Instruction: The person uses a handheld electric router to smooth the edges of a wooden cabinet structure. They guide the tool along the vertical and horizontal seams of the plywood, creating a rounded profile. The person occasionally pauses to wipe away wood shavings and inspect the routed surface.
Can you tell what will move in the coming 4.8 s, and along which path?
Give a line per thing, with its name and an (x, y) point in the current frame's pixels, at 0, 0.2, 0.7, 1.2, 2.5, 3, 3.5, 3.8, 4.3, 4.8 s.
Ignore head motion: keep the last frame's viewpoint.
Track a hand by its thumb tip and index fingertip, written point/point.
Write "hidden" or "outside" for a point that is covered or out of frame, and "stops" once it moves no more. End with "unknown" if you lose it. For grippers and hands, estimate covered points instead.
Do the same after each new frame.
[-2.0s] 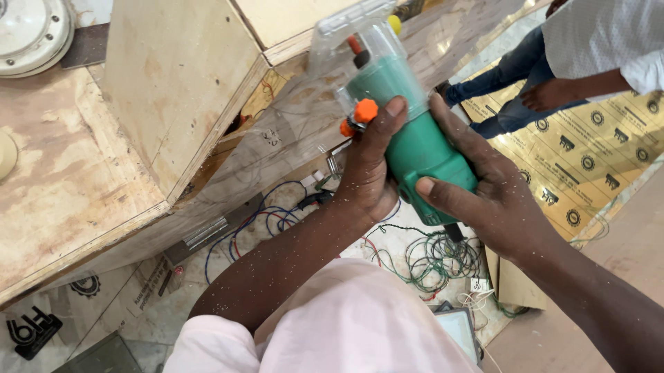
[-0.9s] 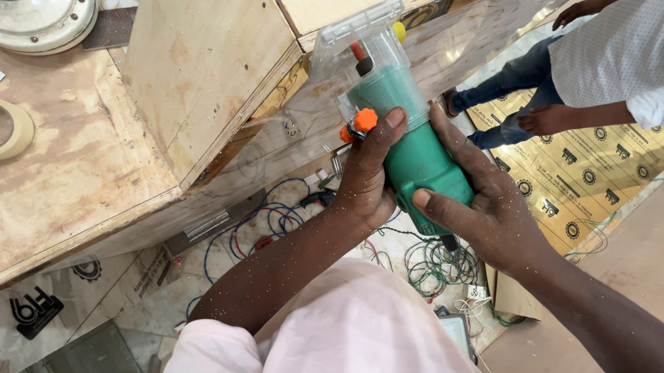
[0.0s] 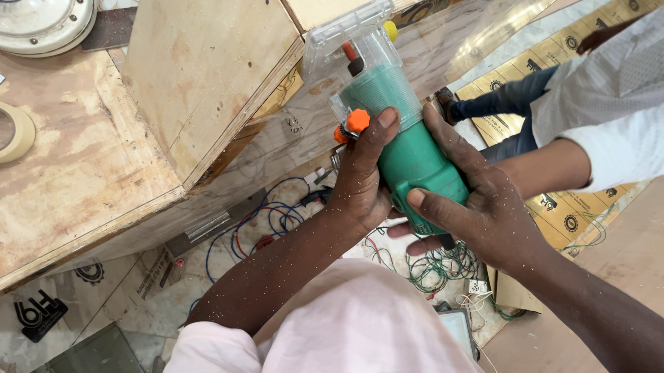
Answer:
green handheld electric router: (398, 137) (394, 139) (396, 136) (386, 147) (416, 128) (395, 139) (353, 201) (340, 242) (329, 273) (335, 290)
left hand: (382, 118)/(399, 112) (378, 119)/(397, 108) (379, 115)/(402, 111) (369, 127)/(392, 119) (404, 107)/(414, 97) (380, 120)/(400, 111) (332, 197)/(356, 175) (326, 250)/(361, 209) (312, 283)/(333, 231) (319, 300)/(327, 242)
right hand: (417, 198)/(431, 111) (415, 200)/(429, 109) (415, 196)/(427, 118) (401, 207)/(415, 123) (437, 185)/(451, 109) (413, 200)/(428, 120) (371, 287)/(387, 179) (381, 245)/(362, 222) (357, 103)/(349, 31) (410, 75)/(411, 12)

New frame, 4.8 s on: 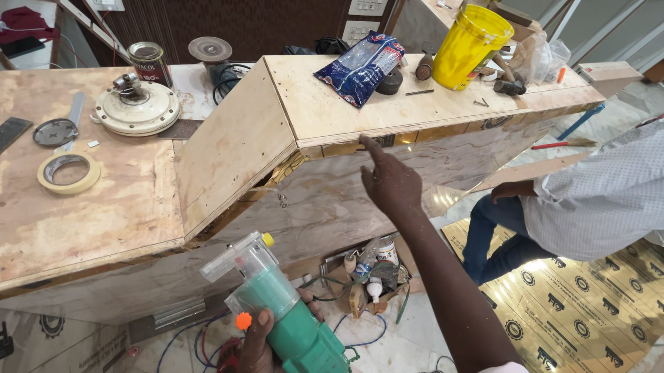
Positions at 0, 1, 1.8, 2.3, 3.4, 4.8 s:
green handheld electric router: (282, 316) (316, 290) (211, 252) (191, 241) (321, 226) (321, 239)
left hand: (266, 312)/(286, 281) (298, 287)/(332, 268) (182, 248)/(246, 232) (166, 232)/(221, 226) (303, 213)/(329, 209) (304, 235)/(341, 231)
right hand: (363, 172)/(364, 136) (363, 331)/(339, 298) (284, 234)/(293, 194) (297, 192)/(299, 157) (345, 258)/(358, 218) (334, 293)/(354, 237)

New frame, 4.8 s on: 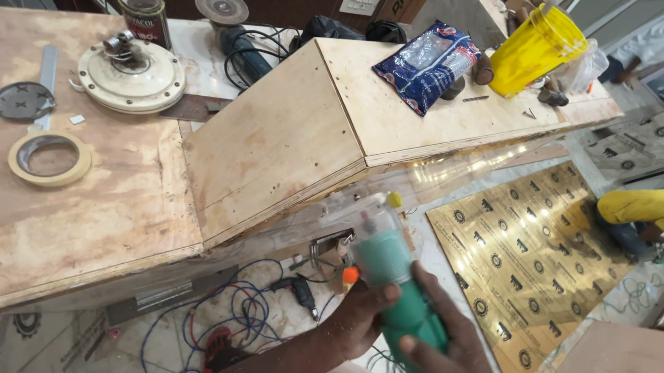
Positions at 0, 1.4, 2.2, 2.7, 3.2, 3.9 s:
green handheld electric router: (392, 280) (382, 257) (371, 251) (370, 250) (361, 252) (375, 247)
left hand: (392, 287)/(415, 272) (379, 253)/(401, 241) (369, 242)/(387, 235) (367, 239)/(386, 233) (359, 242)/(379, 238) (370, 234)/(390, 227)
right hand: (411, 342)/(421, 274) (399, 294)/(404, 234) (382, 293)/(398, 233) (376, 291)/(398, 235) (366, 296)/(386, 240) (382, 293)/(401, 240)

